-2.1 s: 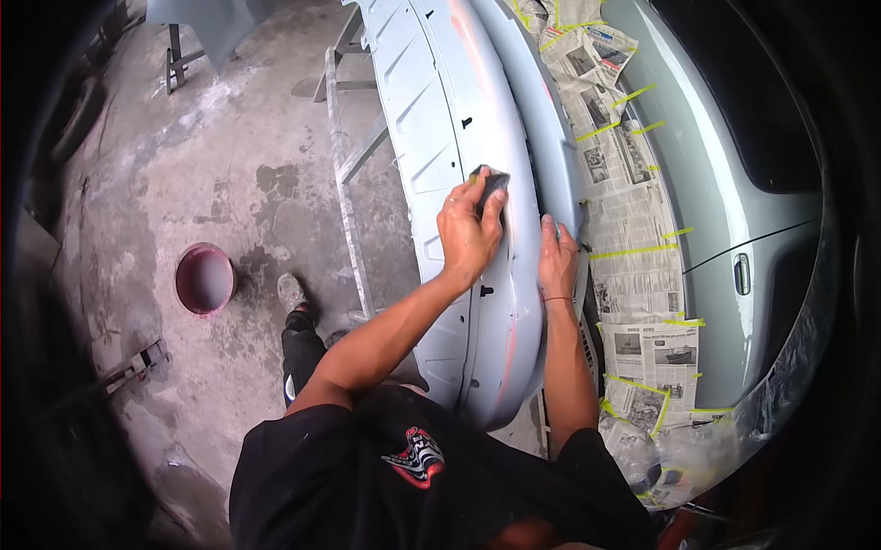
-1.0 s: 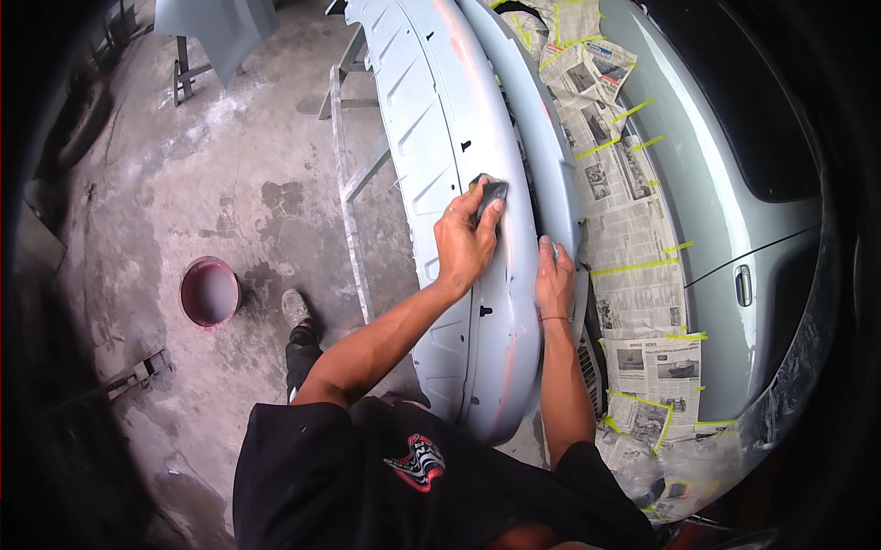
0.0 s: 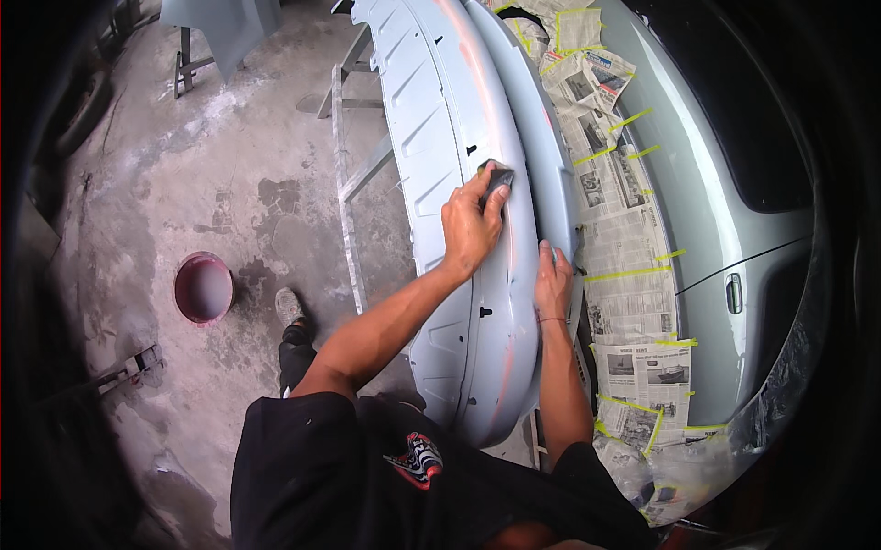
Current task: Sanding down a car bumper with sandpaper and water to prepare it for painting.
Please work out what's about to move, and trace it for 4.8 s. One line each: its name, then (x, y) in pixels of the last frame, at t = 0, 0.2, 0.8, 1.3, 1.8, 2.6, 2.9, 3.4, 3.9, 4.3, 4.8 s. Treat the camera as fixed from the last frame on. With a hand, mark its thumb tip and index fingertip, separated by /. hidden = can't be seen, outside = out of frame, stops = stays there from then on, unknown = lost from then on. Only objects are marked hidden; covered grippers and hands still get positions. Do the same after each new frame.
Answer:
dark sandpaper-wrapped sanding block: (498, 177) (511, 215) (496, 121) (509, 274) (501, 163) (487, 137) (486, 121) (502, 182) (514, 219) (506, 167) (501, 143)
left hand: (503, 188)/(489, 167) (517, 232)/(505, 206) (506, 133)/(488, 114) (517, 286)/(502, 254) (512, 172)/(487, 151) (495, 156)/(475, 142) (495, 126)/(473, 112) (510, 194)/(492, 175) (521, 235)/(505, 206) (515, 175)/(497, 152) (507, 157)/(491, 135)

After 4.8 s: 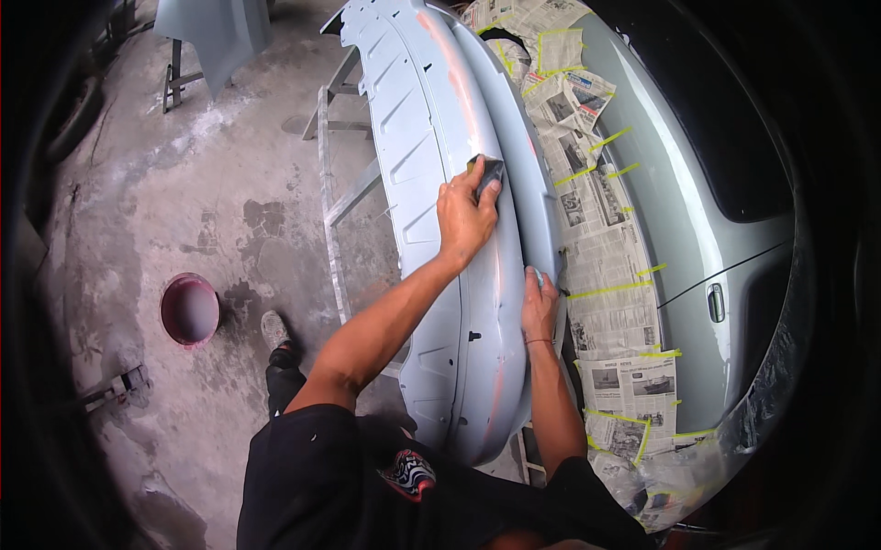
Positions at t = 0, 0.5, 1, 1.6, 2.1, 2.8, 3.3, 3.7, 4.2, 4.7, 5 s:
dark sandpaper-wrapped sanding block: (489, 172) (494, 278) (484, 249) (492, 281) (495, 225) (493, 249) (478, 162) (480, 165) (491, 285) (487, 193) (472, 321)
small blue cloth: (540, 278) (545, 279) (546, 280) (541, 281) (545, 281) (540, 280) (536, 276) (537, 277) (539, 283) (545, 275) (556, 284)
left hand: (494, 186)/(478, 164) (498, 294)/(487, 265) (498, 259)/(476, 238) (501, 300)/(485, 272) (506, 235)/(484, 212) (502, 260)/(482, 238) (488, 168)/(466, 152) (489, 175)/(469, 158) (497, 307)/(489, 275) (496, 211)/(482, 183) (473, 345)/(477, 316)

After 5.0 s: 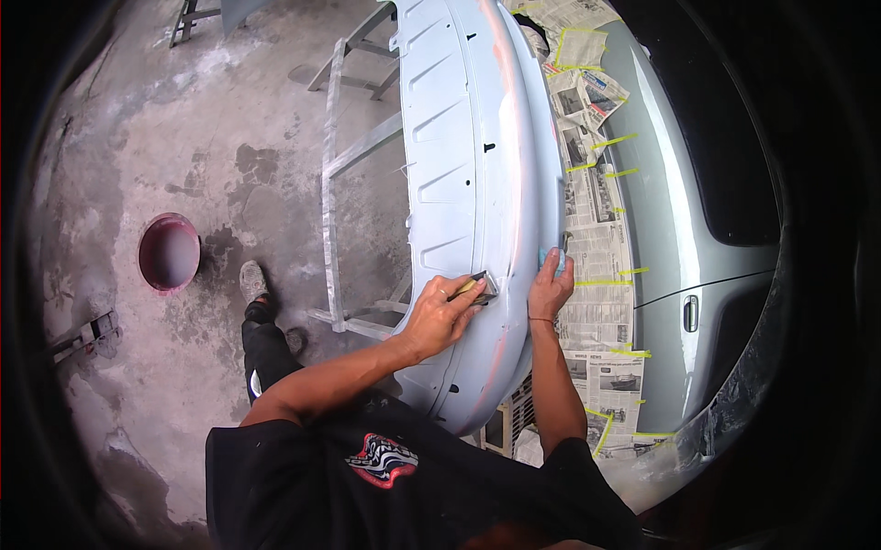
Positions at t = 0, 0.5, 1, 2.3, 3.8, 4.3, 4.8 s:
dark sandpaper-wrapped sanding block: (480, 287) (403, 233) (401, 225) (502, 215) (507, 203) (506, 281) (510, 187)
small blue cloth: (559, 264) (508, 178) (505, 66) (554, 288) stops
left hand: (477, 312)/(487, 283) (404, 254)/(402, 220) (402, 245)/(398, 214) (514, 219)/(496, 200) (507, 223)/(508, 197) (504, 300)/(510, 272) (515, 209)/(510, 181)
right hand: (551, 251)/(551, 253) (514, 190)/(501, 157) (504, 70)/(504, 53) (547, 273)/(544, 271) stops

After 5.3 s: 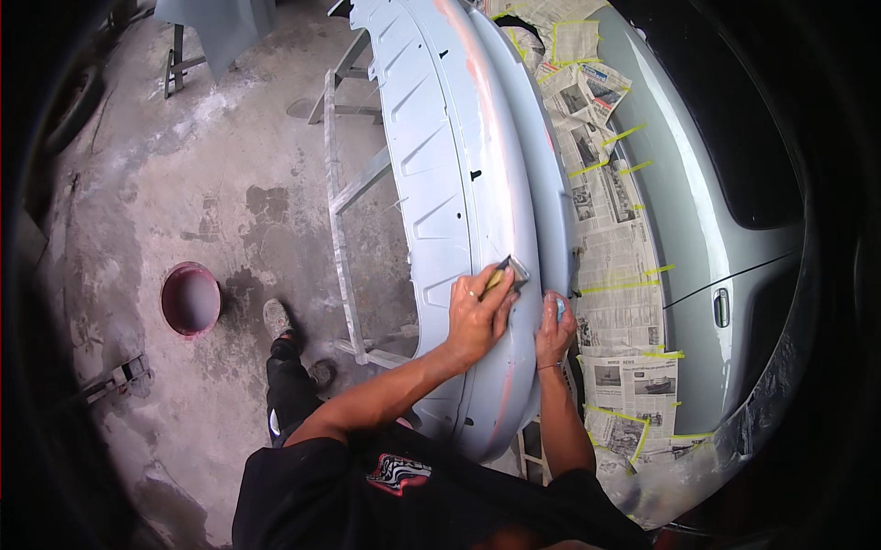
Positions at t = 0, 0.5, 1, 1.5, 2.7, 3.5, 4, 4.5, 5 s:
dark sandpaper-wrapped sanding block: (509, 272) (501, 226) (471, 108) (460, 92) (460, 96) (461, 83) (485, 262) (314, 292) (183, 318)
small blue cloth: (559, 307) (558, 307) (550, 303) (545, 302) (545, 301) (545, 311) (548, 300) (557, 310) (199, 353)
left hand: (511, 300)/(512, 269) (509, 246)/(500, 218) (479, 114)/(463, 100) (471, 99)/(452, 87) (471, 102)/(454, 89) (477, 102)/(458, 86) (483, 278)/(482, 254) (277, 280)/(321, 264) (194, 330)/(191, 297)
right hand: (550, 295)/(548, 292) (550, 296)/(546, 296) (542, 292)/(538, 291) (538, 291)/(536, 290) (538, 290)/(535, 287) (540, 299)/(536, 296) (540, 288)/(538, 286) (549, 295)/(557, 288) (187, 316)/(199, 314)

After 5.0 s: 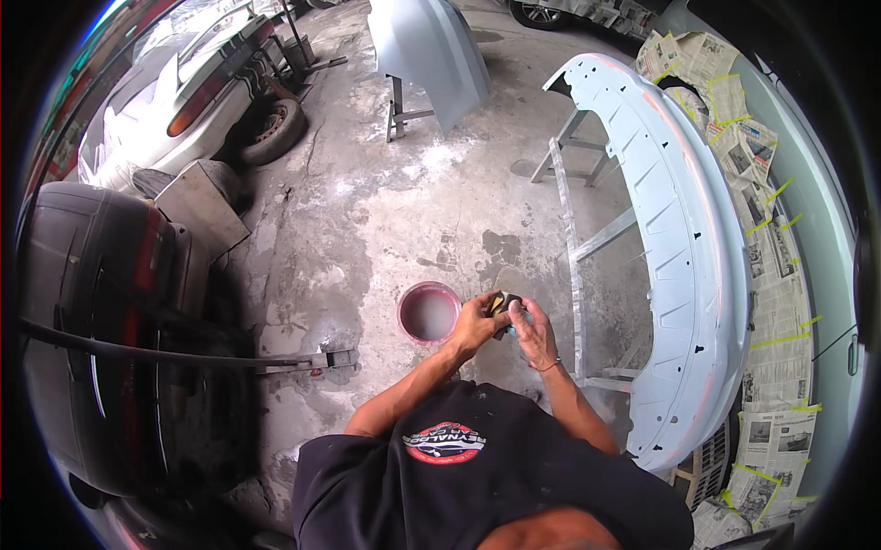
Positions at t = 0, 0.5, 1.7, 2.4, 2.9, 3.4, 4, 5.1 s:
dark sandpaper-wrapped sanding block: (502, 304) (493, 292) (514, 296) (470, 429) (465, 421) (573, 325) (719, 390) (679, 245)
small blue cloth: (512, 330) hidden hidden (429, 316) (478, 274) (556, 202) (718, 285) (706, 149)
left hand: (516, 312)/(505, 292) (468, 287)/(478, 281) (504, 284)/(516, 285) (435, 316)/(422, 318) (441, 330)/(436, 335) (557, 209)/(557, 194) (707, 291)/(722, 288) (708, 162)/(709, 164)
right hand: (519, 300)/(514, 304) (494, 278)/(492, 281) (514, 279)/(509, 280) (463, 418)/(463, 429) (463, 412)/(464, 421) (561, 324)/(574, 321) (718, 379)/(724, 383) (691, 245)/(684, 261)

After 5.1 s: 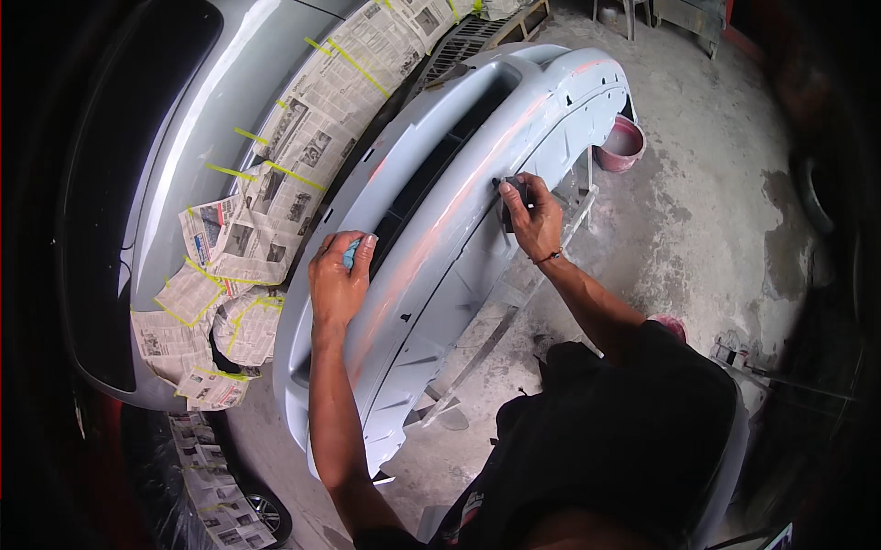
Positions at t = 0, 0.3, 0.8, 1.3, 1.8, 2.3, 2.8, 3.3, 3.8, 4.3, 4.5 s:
dark sandpaper-wrapped sanding block: (513, 197) (488, 175) (448, 217) (500, 161) (421, 255) (503, 164) (451, 205) (451, 204) (524, 145) (460, 192) (459, 204)
small blue cloth: (351, 253) (409, 211) (390, 216) (396, 219) (386, 220) (393, 218) (383, 221) (390, 220) (400, 215) (385, 217) (392, 216)
left hand: (377, 236)/(365, 235) (421, 203)/(412, 195) (390, 215)/(395, 205) (401, 217)/(401, 207) stops
right hand: (508, 181)/(518, 178) (476, 171)/(494, 161) (438, 236)/(456, 212) (482, 177)/(499, 165) (417, 249)/(441, 231) (475, 181)/(493, 169) (451, 201)/(469, 187) (447, 207)/(468, 190) (498, 154)/(515, 149) (448, 203)/(465, 190) (444, 216)/(463, 203)

